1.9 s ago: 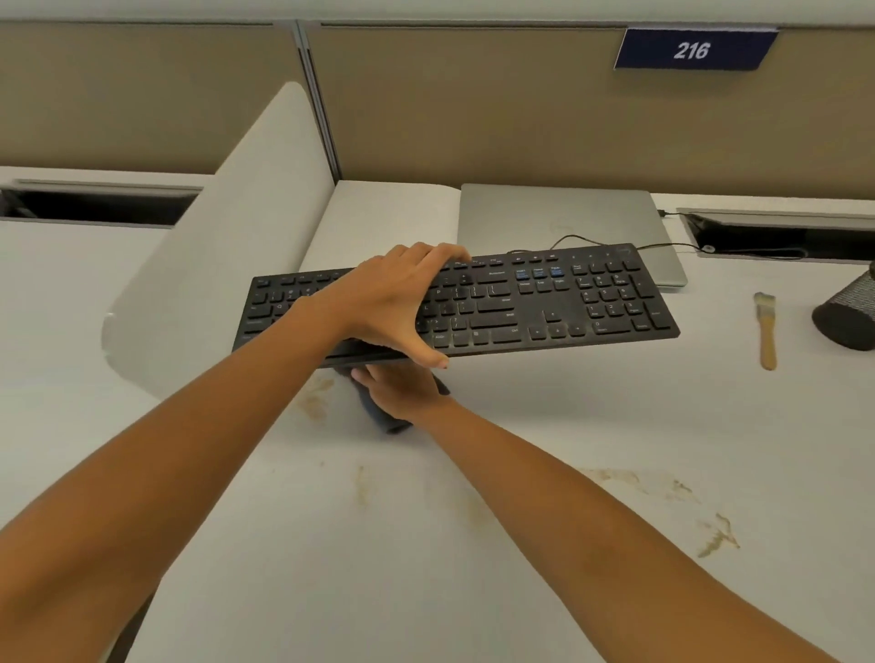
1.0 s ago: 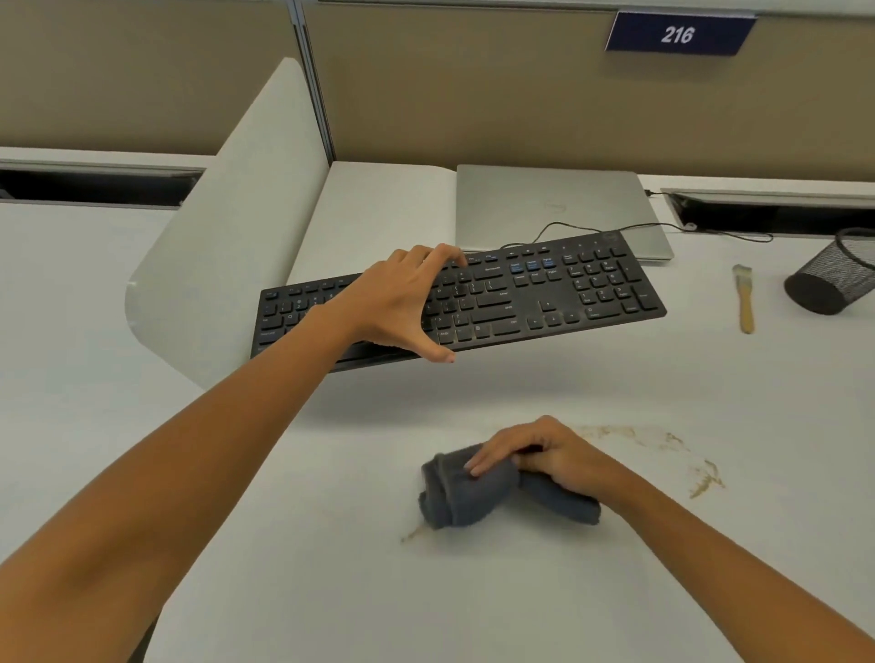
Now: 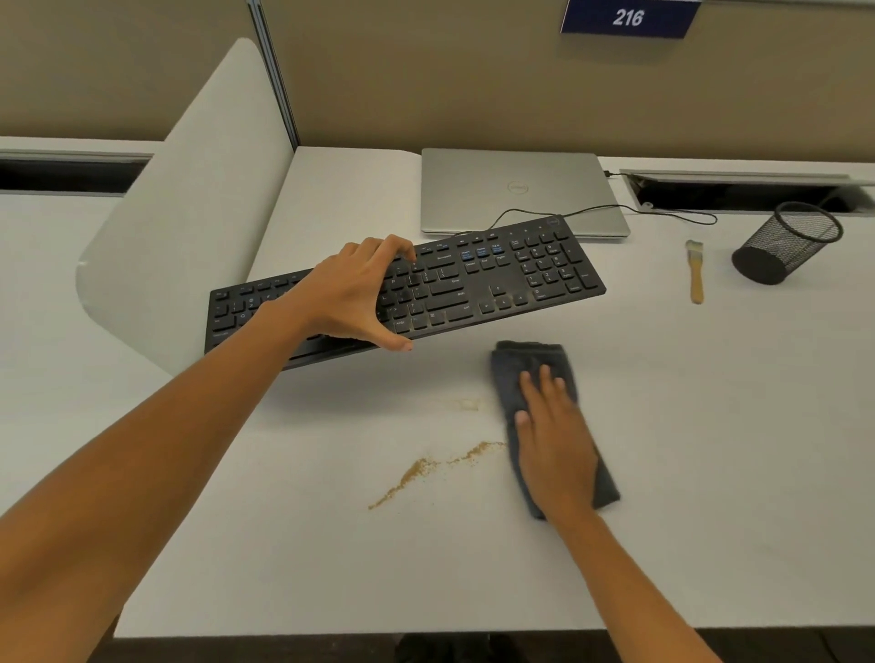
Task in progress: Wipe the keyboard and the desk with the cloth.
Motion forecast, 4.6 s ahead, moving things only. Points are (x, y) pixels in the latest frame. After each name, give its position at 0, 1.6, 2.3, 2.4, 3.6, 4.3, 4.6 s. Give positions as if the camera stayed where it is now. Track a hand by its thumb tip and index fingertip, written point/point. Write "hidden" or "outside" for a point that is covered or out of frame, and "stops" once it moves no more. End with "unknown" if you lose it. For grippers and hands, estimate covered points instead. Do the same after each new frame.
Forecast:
black keyboard: (405, 293) (371, 306) (407, 381) (413, 390) (424, 403) (421, 428) (421, 428)
blue-gray cloth: (547, 427) (289, 491) (541, 529) (591, 530) (604, 563) outside (707, 568)
left hand: (412, 344)/(411, 261) (386, 360)/(381, 276) (422, 436)/(409, 345) (426, 445)/(413, 353) (434, 446)/(460, 357) (361, 498)/(354, 440) (308, 518)/(302, 459)
right hand: (525, 410)/(529, 376) (319, 463)/(297, 490) (558, 522)/(528, 549) (600, 524)/(567, 551) (590, 557)/(553, 536) (637, 633)/(600, 628) (690, 540)/(668, 498)

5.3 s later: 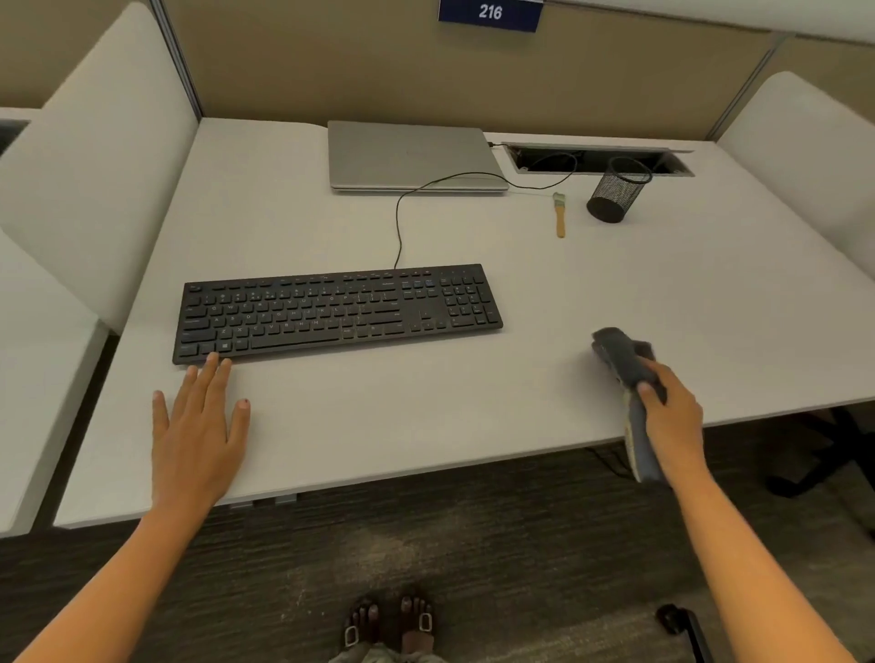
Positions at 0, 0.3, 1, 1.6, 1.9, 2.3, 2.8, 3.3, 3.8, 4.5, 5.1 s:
black keyboard: (338, 310) (338, 310) (338, 310) (338, 310) (338, 310) (338, 310) (338, 310) (336, 305) (340, 237) (337, 219) (347, 270)
blue-gray cloth: (634, 399) (608, 412) (269, 428) (283, 491) (471, 465) (606, 404) (593, 394) (599, 348) (502, 253) (333, 356) (534, 353)
left hand: (241, 402)/(218, 363) (242, 401)/(221, 363) (155, 389)/(165, 364) (178, 377)/(188, 356) (227, 381)/(221, 354) (290, 376)/(267, 341) (343, 352)/(319, 287) (365, 355)/(364, 277) (345, 308)/(344, 240) (347, 286)/(342, 217) (358, 330)/(356, 265)
right hand: (637, 387)/(632, 362) (586, 396)/(595, 364) (218, 425)/(220, 374) (289, 486)/(259, 494) (463, 453)/(435, 453) (614, 383)/(600, 367) (585, 374)/(610, 355) (592, 327)/(621, 315) (465, 242)/(487, 220) (318, 356)/(294, 329) (511, 343)/(522, 311)

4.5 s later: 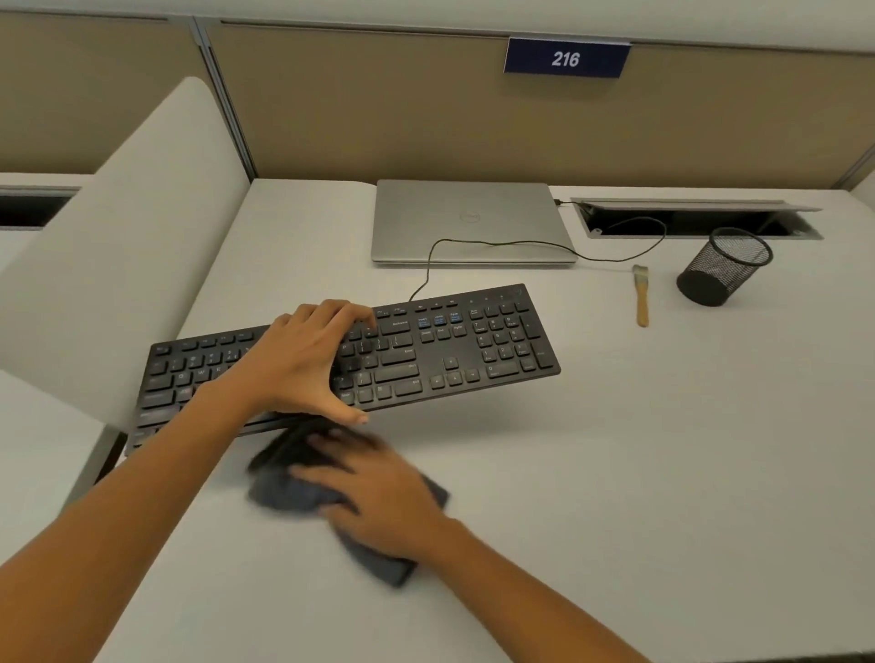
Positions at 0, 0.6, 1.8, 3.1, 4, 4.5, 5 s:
black keyboard: (347, 365) (359, 418) (333, 457) (335, 439) stops
blue-gray cloth: (344, 498) (604, 509) (626, 517) (615, 633) outside (809, 605) (833, 424)
left hand: (364, 423)/(369, 327) (375, 476)/(382, 381) (462, 541)/(480, 413) (455, 490)/(466, 398) (497, 526)/(501, 447) (578, 520)/(585, 454) (664, 438)/(653, 387)
right hand: (326, 498)/(303, 460) (573, 490)/(589, 445) (603, 498)/(590, 451) (610, 625)/(573, 612) outside (844, 594)/(825, 557) (834, 403)/(803, 370)

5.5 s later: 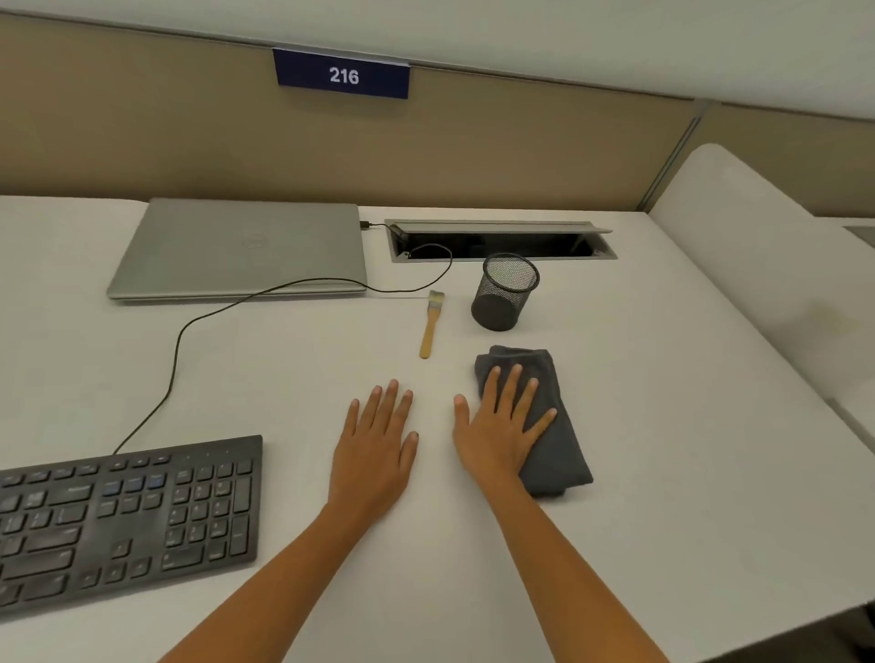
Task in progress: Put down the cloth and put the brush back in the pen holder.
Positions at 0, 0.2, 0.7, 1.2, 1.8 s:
small wooden-handled brush: (431, 324) (431, 324) (432, 326) (426, 310) (517, 252)
right hand: (464, 395)/(505, 366) (464, 380)/(504, 359) (430, 303)/(446, 296) (427, 293)/(436, 295) (517, 241)/(530, 249)

